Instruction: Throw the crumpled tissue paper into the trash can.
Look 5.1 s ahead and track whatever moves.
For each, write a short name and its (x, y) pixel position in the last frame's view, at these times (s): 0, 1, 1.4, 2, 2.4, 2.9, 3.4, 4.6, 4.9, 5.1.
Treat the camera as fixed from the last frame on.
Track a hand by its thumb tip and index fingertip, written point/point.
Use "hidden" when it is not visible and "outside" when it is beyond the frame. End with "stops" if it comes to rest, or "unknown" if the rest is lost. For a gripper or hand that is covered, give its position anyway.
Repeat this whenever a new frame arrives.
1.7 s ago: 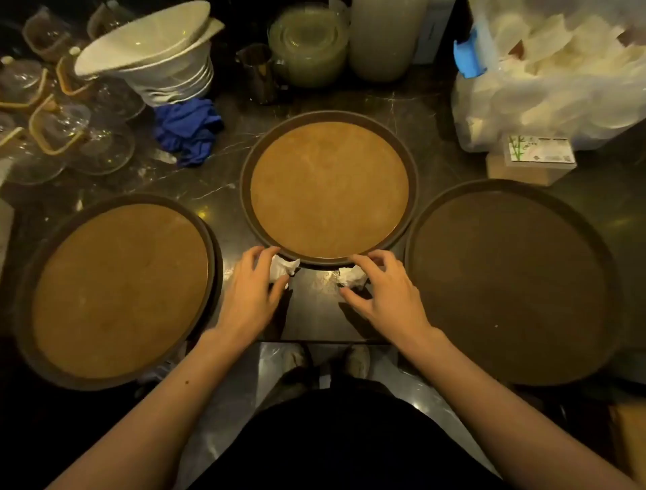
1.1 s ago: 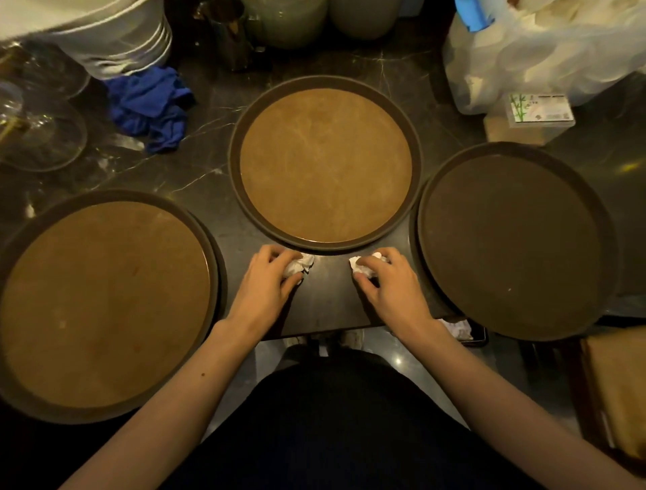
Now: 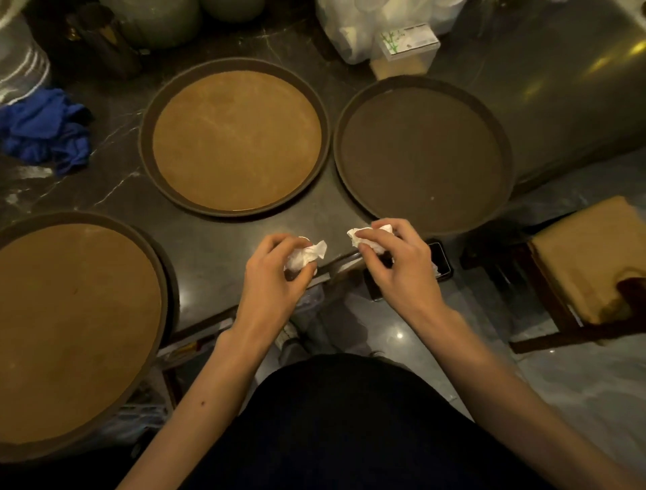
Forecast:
crumpled white tissue: (307, 256) (565, 369) (576, 423) outside (621, 350) (509, 289) (465, 279) (427, 274) stops
crumpled white tissue: (367, 237) outside outside outside outside (550, 278) (492, 271) (444, 262) stops
left hand: (318, 265)/(315, 249) (576, 382)/(576, 351) (592, 431)/(591, 399) outside (619, 350)/(605, 330) (515, 293)/(501, 284) (468, 280)/(458, 279) (423, 272)/(417, 271) (426, 277)/(417, 277) (435, 276)/(430, 277)
right hand: (369, 248)/(363, 237) (625, 388)/(632, 381) outside outside outside/(645, 328) (537, 279)/(540, 275) (483, 271)/(488, 270) (445, 269)/(443, 266) (453, 271)/(450, 268) (460, 271)/(455, 268)

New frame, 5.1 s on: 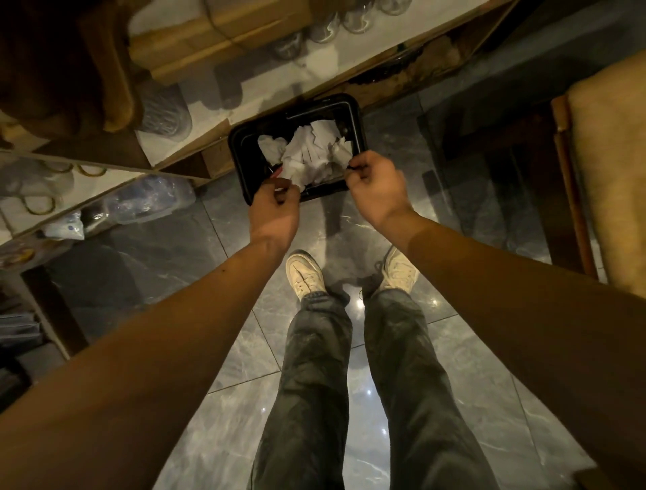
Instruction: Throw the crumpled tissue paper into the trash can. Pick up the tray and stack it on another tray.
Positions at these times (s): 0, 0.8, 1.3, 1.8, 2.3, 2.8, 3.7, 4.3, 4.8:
left hand: (293, 184)/(291, 184) outside/(87, 377) unknown
right hand: (353, 173)/(348, 164) (184, 487)/(189, 351) unknown

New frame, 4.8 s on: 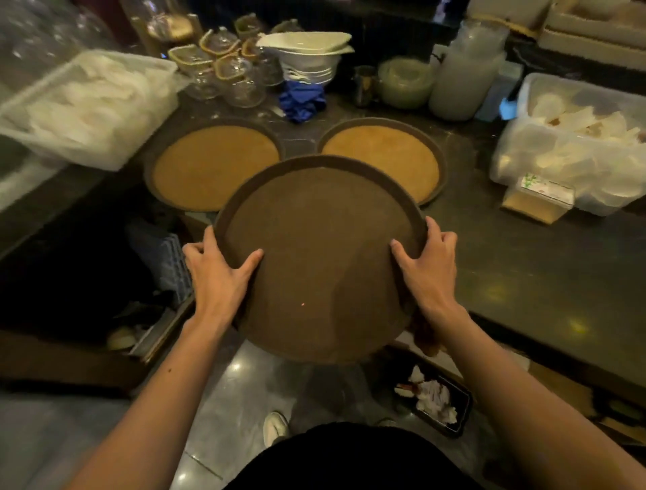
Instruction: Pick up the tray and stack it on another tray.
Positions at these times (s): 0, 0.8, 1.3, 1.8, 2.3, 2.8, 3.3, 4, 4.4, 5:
dark brown round tray: (321, 259) (202, 232) (221, 188) (218, 167) (222, 168) (222, 170) (219, 170) (217, 181) (249, 174) (370, 170)
left hand: (261, 248)/(209, 224) (135, 229)/(82, 219) (168, 176)/(126, 170) (173, 154)/(140, 149) (179, 158)/(147, 154) (179, 163)/(146, 156) (171, 159)/(148, 154) (171, 165)/(151, 155) (201, 159)/(178, 144) (297, 146)/(300, 145)
right hand: (394, 238)/(429, 214) (260, 202)/(292, 178) (268, 158)/(295, 142) (260, 145)/(287, 135) (265, 147)/(288, 137) (268, 148)/(286, 139) (268, 149)/(288, 141) (268, 171)/(296, 165) (304, 167)/(329, 160) (450, 165)/(456, 160)

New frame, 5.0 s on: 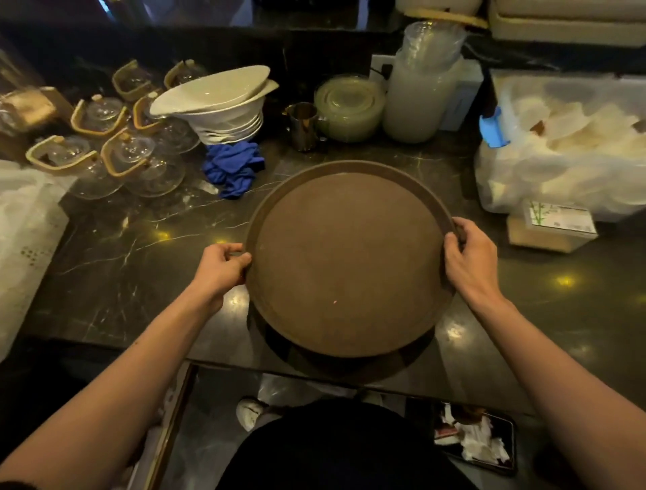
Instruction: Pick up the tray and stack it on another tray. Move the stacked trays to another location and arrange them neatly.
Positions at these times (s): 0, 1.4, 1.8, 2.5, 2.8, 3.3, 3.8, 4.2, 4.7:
dark brown round tray: (350, 258) (349, 228) (350, 231) (350, 236) (351, 236) (350, 236) (341, 240) (299, 238) (221, 273)
left hand: (247, 257)/(249, 250) (271, 211)/(269, 207) (270, 220)/(266, 212) (276, 223)/(272, 219) (285, 212)/(267, 204) (289, 215)/(272, 204) (276, 218)/(262, 206) (224, 216)/(212, 202) (105, 295)/(70, 285)
right hand: (449, 233)/(451, 219) (438, 230)/(439, 224) (436, 230)/(438, 233) (439, 231)/(445, 231) (433, 224)/(444, 229) (429, 223)/(443, 214) (429, 226)/(439, 214) (396, 217)/(408, 200) (313, 210)/(315, 186)

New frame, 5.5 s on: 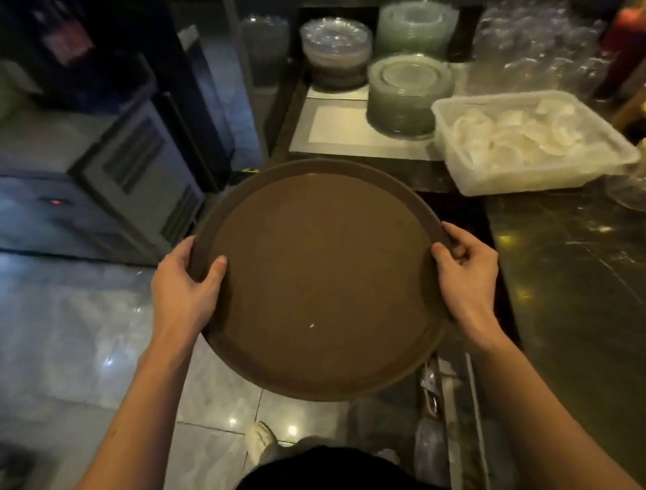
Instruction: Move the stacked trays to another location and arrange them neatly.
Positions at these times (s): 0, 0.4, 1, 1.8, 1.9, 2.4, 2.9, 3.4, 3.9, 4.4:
dark brown round tray: (321, 279) (138, 249) (100, 150) (103, 40) (107, 23) outside outside outside outside outside
left hand: (218, 255)/(199, 237) (23, 242)/(15, 231) (3, 140)/outside (41, 21)/(33, 8) (47, 8)/outside outside outside outside outside outside
right hand: (429, 239)/(436, 216) (241, 194)/(246, 171) (177, 102)/(175, 88) (164, 14)/(164, 1) (167, 3)/outside outside outside outside outside outside

